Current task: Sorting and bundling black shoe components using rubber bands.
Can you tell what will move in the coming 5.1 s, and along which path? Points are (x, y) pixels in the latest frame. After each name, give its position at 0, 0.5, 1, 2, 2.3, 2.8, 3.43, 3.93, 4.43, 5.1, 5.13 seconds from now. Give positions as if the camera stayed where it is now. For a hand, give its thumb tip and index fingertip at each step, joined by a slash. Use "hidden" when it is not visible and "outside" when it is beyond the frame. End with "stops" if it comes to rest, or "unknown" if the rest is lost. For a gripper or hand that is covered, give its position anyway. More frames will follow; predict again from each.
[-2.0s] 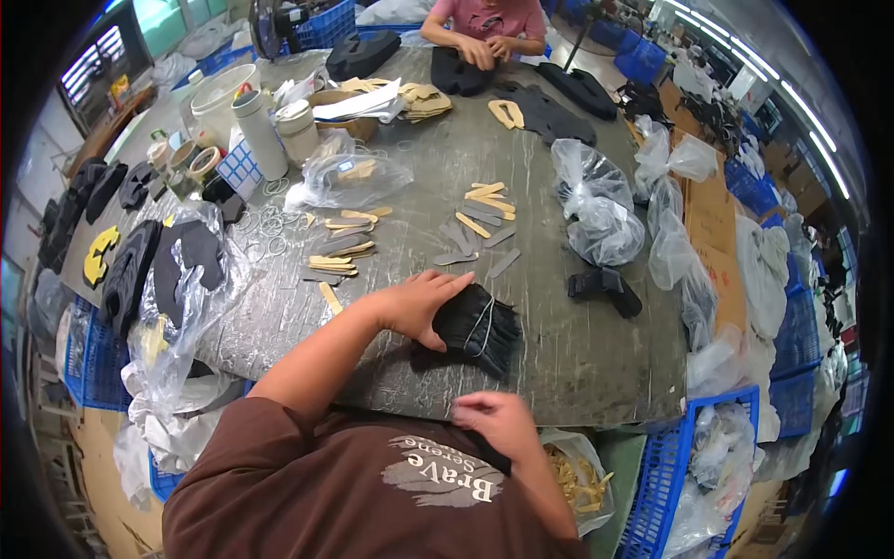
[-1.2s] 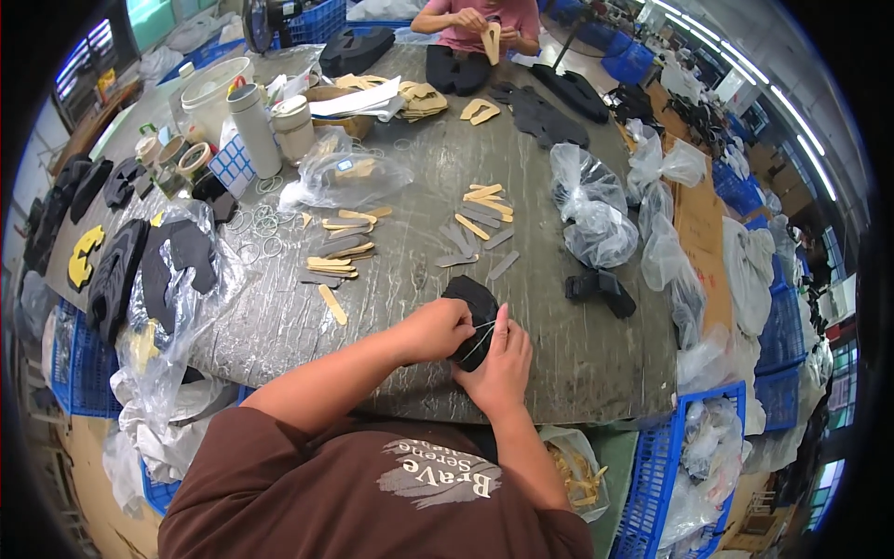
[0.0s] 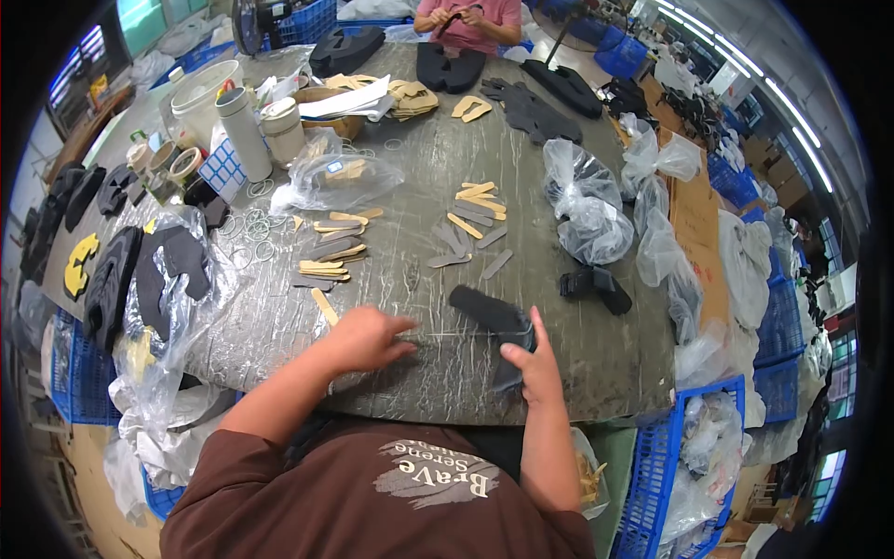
large stack of black shoe pieces: (496, 324) (458, 339) (476, 324) (465, 266) (451, 267) stops
small stack of black shoe pieces: (594, 285) (594, 285) (594, 285) (597, 284) (564, 298) (495, 370) (472, 345) (519, 372) (433, 313) (439, 332) (439, 332)
pale rubber band: hidden hidden hidden hidden hidden (505, 372) (481, 344) hidden hidden hidden hidden
left hand: (410, 358)/(411, 343) (396, 280)/(390, 272) (371, 181)/(362, 165) (439, 311)/(439, 246) (523, 375)/(520, 347) (472, 389)/(496, 366) (468, 351)/(464, 349) (347, 319)/(343, 320) (369, 153)/(370, 140) (428, 223)/(439, 209) (431, 220)/(442, 208)
right hand: (497, 356)/(531, 308) (465, 383)/(511, 315) (487, 379)/(525, 299) (613, 289)/(627, 282) (565, 335)/(587, 323) (500, 388)/(513, 351) (477, 371)/(493, 336) (531, 406)/(538, 367) (447, 343)/(459, 297) (510, 254)/(514, 242) (508, 251)/(513, 239)

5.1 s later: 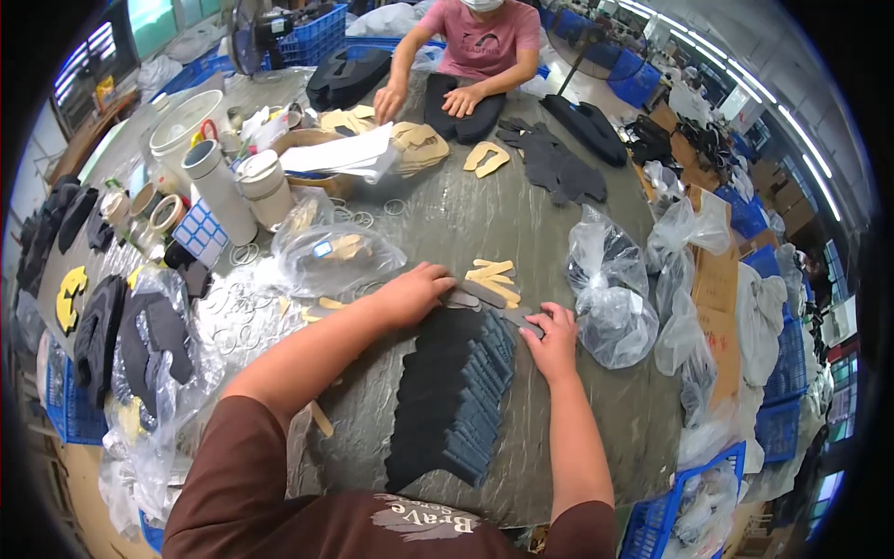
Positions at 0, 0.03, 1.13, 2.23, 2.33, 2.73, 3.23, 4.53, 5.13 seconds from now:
small bunch of tan and grey strips: (489, 289) (487, 289) (499, 278) (544, 286) (556, 297) (543, 311) (530, 312) (410, 494) (365, 428)
left hand: (435, 303)/(447, 286) (438, 299)/(451, 284) (483, 309)/(487, 301) (527, 291)/(526, 280) (535, 316)/(544, 300) (458, 303)/(470, 293) (478, 302)/(484, 296) (431, 446)/(442, 413) (284, 355)/(283, 353)
right hand: (523, 335)/(528, 322) (521, 332)/(527, 319) (503, 317)/(503, 301) (539, 296)/(527, 291) (547, 292)/(531, 289) (530, 314)/(536, 316) (519, 329)/(527, 325) (411, 456)/(405, 442) (359, 432)/(360, 405)

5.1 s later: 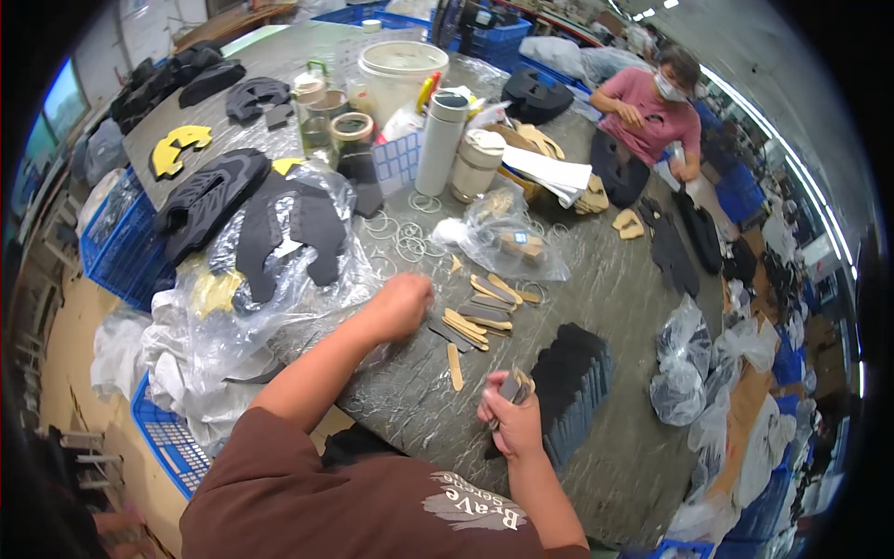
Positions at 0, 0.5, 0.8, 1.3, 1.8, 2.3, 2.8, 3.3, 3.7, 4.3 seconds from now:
small bunch of tan and grey strips: (514, 391) (485, 391) (560, 389) (528, 381) (576, 304) (575, 297) stops
small bunch of tan and grey strips: (479, 313) (479, 313) (479, 313) (479, 313) (479, 313) (467, 325) (448, 327) (468, 391) (464, 474) (499, 442)
pale rubber band: hidden (497, 356) (515, 394) (532, 388) (581, 309) (574, 296) stops
left hand: (426, 305)/(423, 303) (487, 364)/(503, 357) (475, 385)/(488, 371) (491, 407)/(507, 404) (438, 370)/(450, 359) (441, 345)/(451, 318) (438, 332)/(449, 306) (469, 337)/(486, 336) (489, 460)/(506, 455) (452, 355)/(450, 346)
right hand: (482, 397)/(489, 374) (479, 401)/(489, 362) (522, 405)/(525, 378) (507, 389)/(511, 378) (558, 317)/(574, 313) (457, 327)/(496, 287) (452, 348)/(464, 317) (458, 391)/(452, 380) (464, 477)/(441, 456) (489, 425)/(487, 414)

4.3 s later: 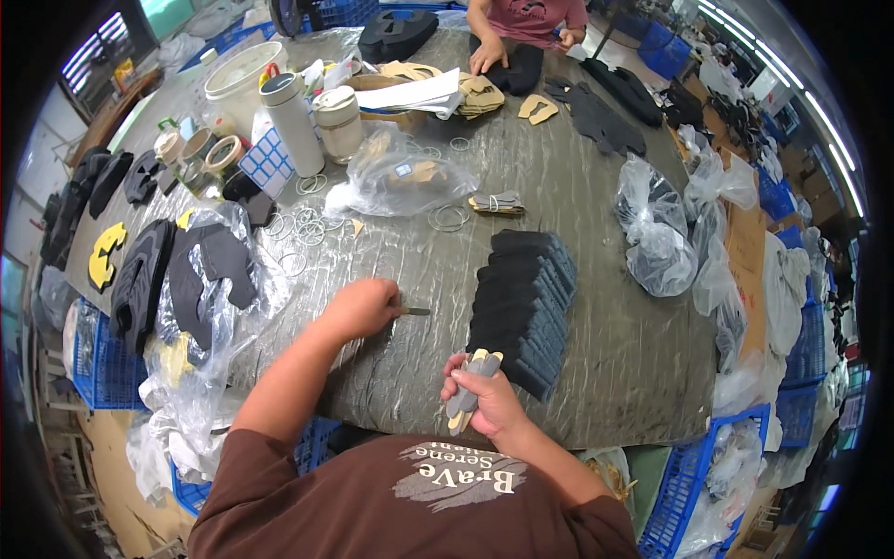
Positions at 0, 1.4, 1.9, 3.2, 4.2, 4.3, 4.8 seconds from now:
small bunch of tan and grey strips: (472, 387) (442, 351) (506, 316) hidden (487, 213) (496, 202) (543, 195)
clear plastic bag: (402, 176) (402, 176) (402, 176) (402, 176) (411, 180) (405, 182) (390, 202)
pale rubber band: hidden (419, 351) (454, 336) hidden hidden hidden hidden
left hand: (397, 317)/(392, 310) (409, 340)/(407, 336) (417, 343)/(421, 327) (449, 363)/(461, 357) (415, 206)/(412, 185) (395, 193)/(392, 172) (354, 189)/(366, 177)
right hand: (453, 374)/(450, 363) (425, 373)/(424, 358) (472, 351)/(478, 317) (446, 369)/(451, 357) (495, 225)/(499, 197) (505, 226)/(511, 199) (404, 194)/(414, 187)

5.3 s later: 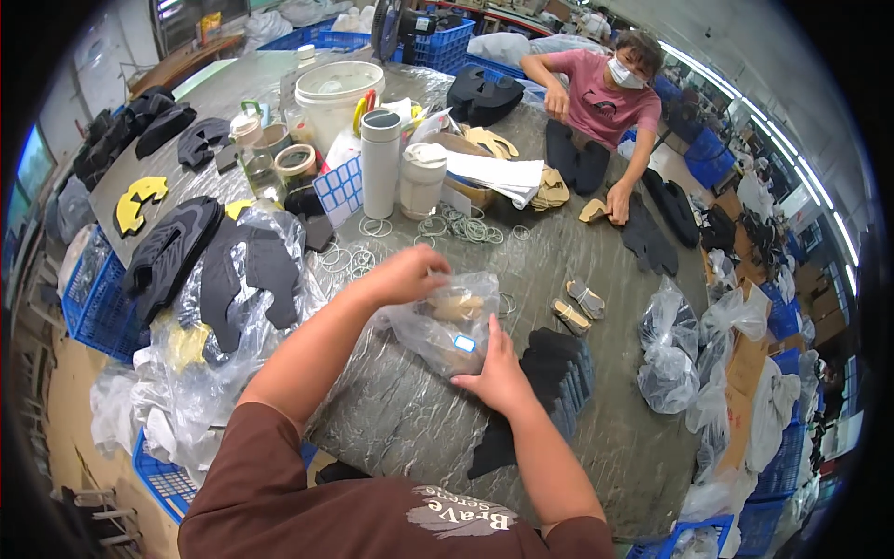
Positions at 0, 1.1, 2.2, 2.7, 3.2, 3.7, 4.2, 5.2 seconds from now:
clear plastic bag: (447, 321) (446, 326) (423, 351) (410, 382) (488, 251) (588, 240) (626, 471) hidden
thick bundle of tan and grey strips: hidden hidden hidden hidden hidden (412, 329) (412, 329) (374, 299)
left hand: (432, 289)/(440, 271) (403, 341)/(403, 326) (344, 364)/(361, 368) (403, 302)/(400, 301) (423, 119)/(433, 117) (535, 236)/(547, 138) (565, 465)/(594, 440) (380, 295)/(348, 281)
right hand: (458, 375)/(495, 313) (420, 340)/(424, 335) (444, 373)/(433, 352) (502, 341)/(503, 339) (609, 211)/(607, 214) (622, 191)/(643, 160) (626, 482)/(639, 465) (660, 480)/(671, 468)

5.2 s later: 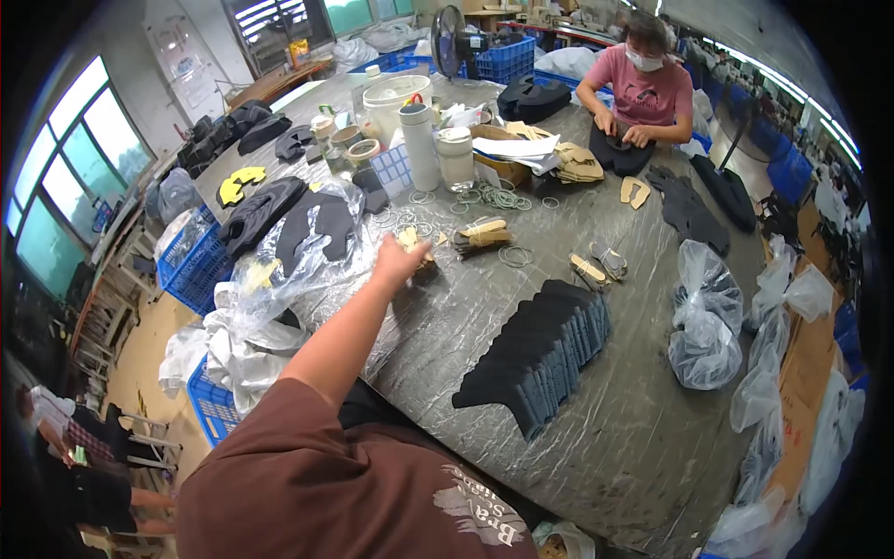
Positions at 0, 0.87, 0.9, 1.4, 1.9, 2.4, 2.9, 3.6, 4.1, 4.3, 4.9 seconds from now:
large stack of black shoe pieces: (559, 330) (559, 330) (559, 330) (559, 330) (559, 330) (559, 330) (566, 313) stops
small stack of black shoe pieces: (508, 384) (508, 384) (508, 384) (508, 384) (508, 384) (508, 384) (516, 367) (525, 371) stops
thick bundle of tan and grey strips: (415, 252) (413, 320) (412, 319) (415, 330) (419, 332) (419, 332) (420, 331) (419, 332) (416, 333) (434, 320) (424, 319)
left hand: (421, 249)/(398, 239) (398, 302)/(417, 314) (399, 302)/(416, 316) (394, 336)/(401, 320) (401, 337)/(407, 323) (403, 333)/(408, 317) (413, 347)/(417, 313) (406, 356)/(407, 304) (415, 355)/(417, 307) (409, 335)/(401, 305) (423, 331)/(427, 298)
right hand: (690, 491)/(706, 478) (433, 353)/(461, 334) (431, 351)/(461, 330) (422, 351)/(440, 338) (427, 354)/(444, 338) (441, 373)/(454, 341) (509, 376)/(540, 351) (438, 369)/(456, 331) (429, 367)/(453, 331) (434, 346)/(455, 330) (434, 344)/(442, 329)

